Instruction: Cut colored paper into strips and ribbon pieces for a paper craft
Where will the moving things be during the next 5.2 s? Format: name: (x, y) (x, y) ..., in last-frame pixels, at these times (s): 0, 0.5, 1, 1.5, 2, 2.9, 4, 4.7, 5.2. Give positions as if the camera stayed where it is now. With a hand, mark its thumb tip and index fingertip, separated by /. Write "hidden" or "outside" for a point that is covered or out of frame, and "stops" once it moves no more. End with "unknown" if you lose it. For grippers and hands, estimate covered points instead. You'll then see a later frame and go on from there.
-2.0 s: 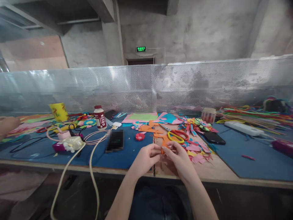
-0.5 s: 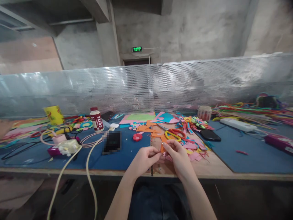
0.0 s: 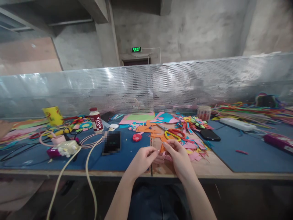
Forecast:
right hand: (165, 142)/(167, 143) (165, 142)/(166, 143) (164, 143)/(166, 143) (165, 143)/(166, 143) (164, 143)/(165, 144) (161, 146)/(163, 146) (160, 146)/(162, 148) (161, 147)/(162, 150) (159, 148)/(158, 150)

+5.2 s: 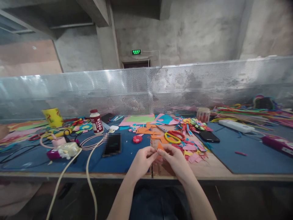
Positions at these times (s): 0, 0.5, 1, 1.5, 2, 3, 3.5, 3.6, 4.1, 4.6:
left hand: (161, 152)/(161, 156) (162, 156)/(161, 154) (159, 152)/(158, 143) (160, 152)/(161, 146) (160, 154)/(161, 147) (160, 154)/(162, 150) (160, 153)/(162, 150) (160, 153)/(161, 151) (159, 153)/(160, 154) (162, 155)/(164, 158)
right hand: (160, 149)/(158, 152) (164, 145)/(162, 152) (163, 146)/(162, 150) (162, 146)/(160, 148) (161, 147)/(162, 149) (162, 148)/(162, 150) (161, 147)/(161, 151) (161, 147)/(161, 151) (168, 143)/(164, 150) (162, 148)/(164, 155)

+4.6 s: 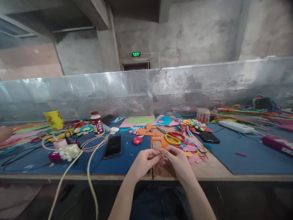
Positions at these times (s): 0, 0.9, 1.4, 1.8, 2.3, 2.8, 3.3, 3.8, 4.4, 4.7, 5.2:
small orange paper strip: (161, 152) (163, 151) (163, 156) (162, 153) (159, 149) (158, 148) (158, 148) (159, 151) (156, 149) stops
left hand: (162, 156)/(164, 159) (163, 158)/(164, 162) (164, 161)/(163, 165) (163, 157)/(164, 162) (160, 154)/(158, 157) (158, 150)/(157, 152) (158, 151)/(157, 151) (159, 152)/(157, 153) (158, 151)/(157, 152) (156, 150)/(156, 152) (154, 149)/(155, 153)
right hand: (162, 149)/(164, 156) (162, 150)/(163, 156) (164, 149)/(165, 155) (163, 150)/(166, 158) (164, 148)/(160, 145) (164, 148)/(160, 151) (163, 150)/(159, 151) (162, 150)/(161, 150) (162, 152)/(160, 151) (161, 153)/(158, 151) (159, 156)/(155, 151)

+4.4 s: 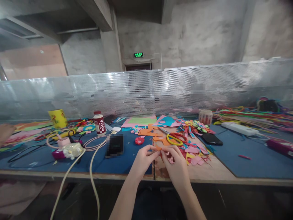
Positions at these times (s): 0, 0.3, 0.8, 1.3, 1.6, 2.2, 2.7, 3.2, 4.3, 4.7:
small orange paper strip: (158, 149) (158, 149) (156, 148) (157, 148) (159, 151) (160, 152) (163, 159) (161, 156) (158, 151) (159, 152)
left hand: (160, 151)/(158, 152) (158, 150)/(158, 153) (156, 149)/(157, 153) (157, 150)/(157, 153) (157, 150)/(158, 153) (159, 152)/(160, 153) (160, 155)/(162, 159) (159, 153)/(160, 156) stops

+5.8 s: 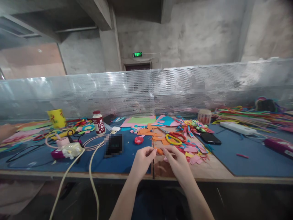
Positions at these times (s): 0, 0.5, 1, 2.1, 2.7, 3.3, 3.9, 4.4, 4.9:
left hand: (157, 149)/(159, 154) (156, 148)/(159, 152) (158, 149)/(161, 151) (158, 149)/(159, 154) (159, 151)/(157, 154) (159, 150)/(160, 155) (160, 153)/(163, 153) (156, 148)/(155, 148) (157, 149)/(157, 149)
right hand: (164, 149)/(162, 151) (161, 150)/(160, 154) (162, 151)/(160, 155) (160, 153)/(158, 156) (158, 154)/(159, 159) (162, 153)/(161, 158) (161, 154)/(160, 158) (165, 142)/(164, 144) (160, 145)/(157, 147)

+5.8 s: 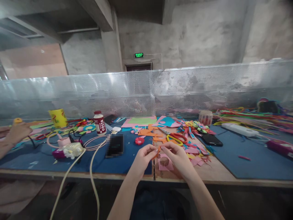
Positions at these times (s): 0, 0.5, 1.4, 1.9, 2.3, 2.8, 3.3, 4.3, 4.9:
small orange paper strip: (159, 151) (155, 155) (157, 157) (157, 157) (157, 158) (159, 157) (160, 157) (161, 159) (156, 159)
left hand: (158, 150)/(158, 153) (156, 152)/(155, 156) (156, 155)/(156, 159) (157, 154)/(157, 159) (157, 155)/(157, 159) (160, 156)/(159, 159) (161, 158)/(160, 161) (161, 160)/(161, 157) (164, 163)/(162, 159)
right hand: (162, 147)/(161, 149) (164, 156)/(161, 154) (163, 159)/(164, 160) (163, 158)/(162, 158) (162, 160)/(162, 161) (163, 161)/(165, 163) (163, 159)/(164, 159) (165, 161)/(165, 161) (167, 161)/(165, 160)

